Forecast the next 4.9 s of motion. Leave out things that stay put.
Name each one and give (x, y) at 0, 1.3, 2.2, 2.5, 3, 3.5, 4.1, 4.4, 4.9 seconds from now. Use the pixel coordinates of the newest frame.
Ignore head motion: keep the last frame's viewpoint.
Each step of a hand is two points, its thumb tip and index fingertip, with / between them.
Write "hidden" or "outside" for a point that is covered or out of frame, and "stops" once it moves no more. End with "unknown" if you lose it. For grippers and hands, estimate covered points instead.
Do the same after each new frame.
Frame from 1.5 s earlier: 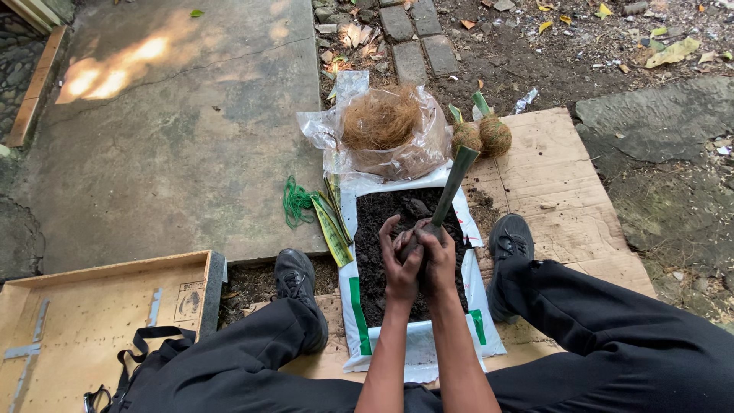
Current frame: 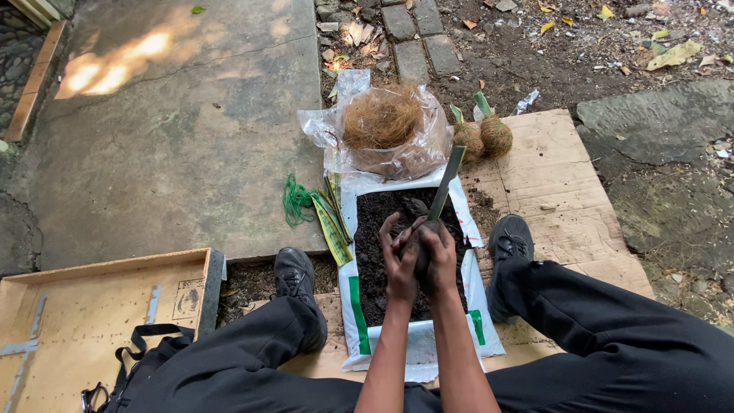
left hand: (415, 244)/(396, 216) (404, 252)/(396, 218) (416, 251)/(397, 219) (400, 249)/(392, 222) (416, 251)/(395, 221) (421, 252)/(397, 216) (409, 248)/(396, 219) (424, 251)/(400, 224) (425, 253)/(394, 215)

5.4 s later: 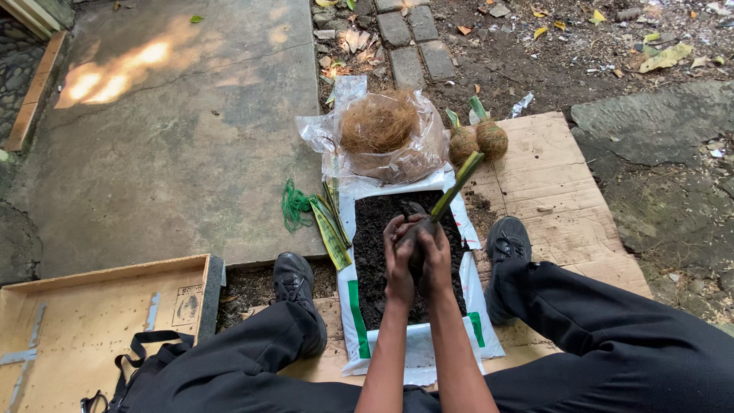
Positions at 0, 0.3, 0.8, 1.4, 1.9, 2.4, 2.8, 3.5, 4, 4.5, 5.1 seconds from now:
left hand: (408, 245)/(401, 220) (412, 244)/(392, 218) (417, 245)/(387, 220) (425, 253)/(381, 218) (415, 260)/(390, 219) (391, 240)/(397, 224) (419, 255)/(393, 223) (416, 254)/(393, 222) (416, 260)/(404, 219) (395, 239)/(401, 220) (392, 235)/(407, 219)
right hand: (420, 231)/(415, 220) (421, 231)/(417, 220) (423, 228)/(418, 220) (429, 232)/(417, 220) (426, 233)/(414, 223) (422, 234)/(415, 220) (429, 227)/(411, 226) (429, 224)/(416, 226) (437, 229)/(426, 227) (431, 229)/(425, 218) (413, 239)/(411, 223)

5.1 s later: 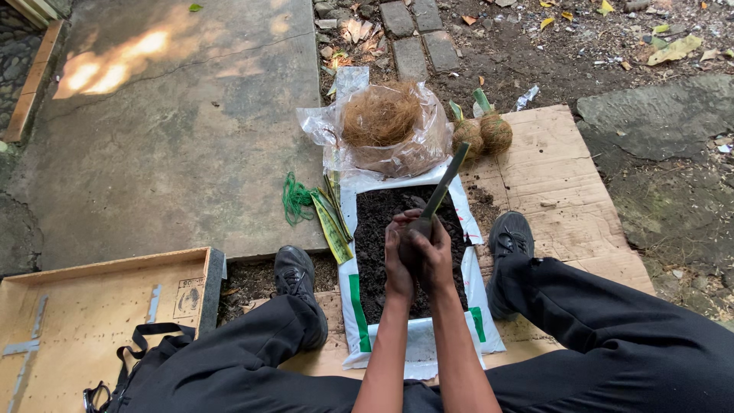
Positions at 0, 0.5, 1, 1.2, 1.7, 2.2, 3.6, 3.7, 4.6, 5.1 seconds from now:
left hand: (392, 231)/(407, 216) (418, 239)/(406, 220) (424, 245)/(404, 216) (417, 239)/(400, 218) (425, 247)/(402, 218) (408, 239)/(399, 217) (394, 239)/(397, 216) (407, 248)/(396, 214) (416, 243)/(374, 215) (410, 239)/(387, 210)
right hand: (413, 236)/(411, 219) (424, 224)/(419, 219) (422, 229)/(415, 221) (418, 226)/(411, 221) (425, 226)/(414, 226) (421, 229)/(413, 222) stops

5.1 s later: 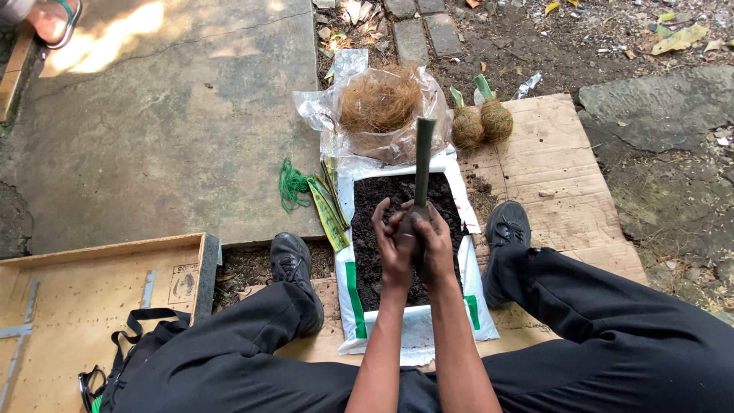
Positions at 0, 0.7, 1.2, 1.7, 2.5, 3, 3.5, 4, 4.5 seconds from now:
left hand: (409, 230)/(387, 201) (406, 235)/(390, 204) (392, 228)/(387, 208) (399, 231)/(401, 211) (416, 240)/(396, 208) (421, 245)/(398, 207) (422, 248)/(401, 208) (397, 238)/(393, 210) (407, 234)/(399, 208)

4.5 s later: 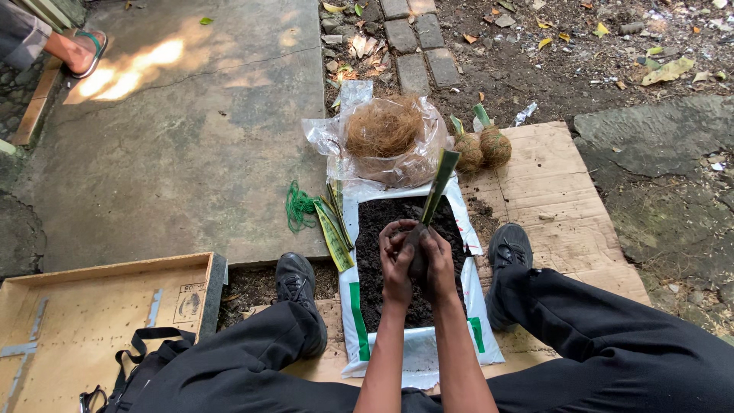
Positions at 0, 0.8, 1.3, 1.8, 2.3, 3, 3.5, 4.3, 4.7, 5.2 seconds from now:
left hand: (410, 249)/(402, 224) (402, 249)/(395, 226) (421, 260)/(394, 228) (427, 262)/(395, 229) (415, 261)/(397, 224) (406, 254)/(388, 219) (390, 246)/(389, 223) (392, 247)/(398, 229) (411, 250)/(398, 228) (425, 256)/(405, 226)
right hand: (424, 235)/(409, 227) (421, 237)/(407, 229) (428, 234)/(408, 229) (421, 239)/(409, 235) (421, 242)/(414, 227) (416, 239)/(413, 226) (408, 243)/(400, 224) (406, 241)/(404, 228) (417, 236)/(411, 230) (433, 229)/(418, 233)

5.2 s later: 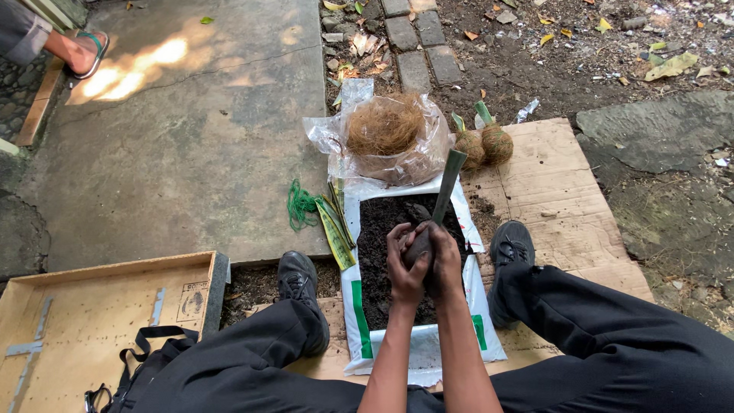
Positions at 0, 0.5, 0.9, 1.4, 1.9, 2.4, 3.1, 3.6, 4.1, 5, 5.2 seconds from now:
left hand: (427, 255)/(407, 225) (405, 246)/(405, 227) (422, 255)/(402, 228) (410, 248)/(402, 223) (408, 252)/(397, 230) (427, 251)/(388, 217) (426, 246)/(400, 219) (404, 242)/(401, 221) (418, 244)/(396, 222) (396, 240)/(396, 223) (415, 252)/(402, 221)
right hand: (435, 228)/(420, 232) (426, 230)/(417, 233) (429, 228)/(422, 229) (430, 232)/(422, 230) (423, 236)/(412, 233) (430, 232)/(422, 230) (429, 230)/(420, 228) (423, 229)/(417, 221) (421, 229)/(412, 227) (415, 233)/(409, 219) (428, 232)/(421, 221)

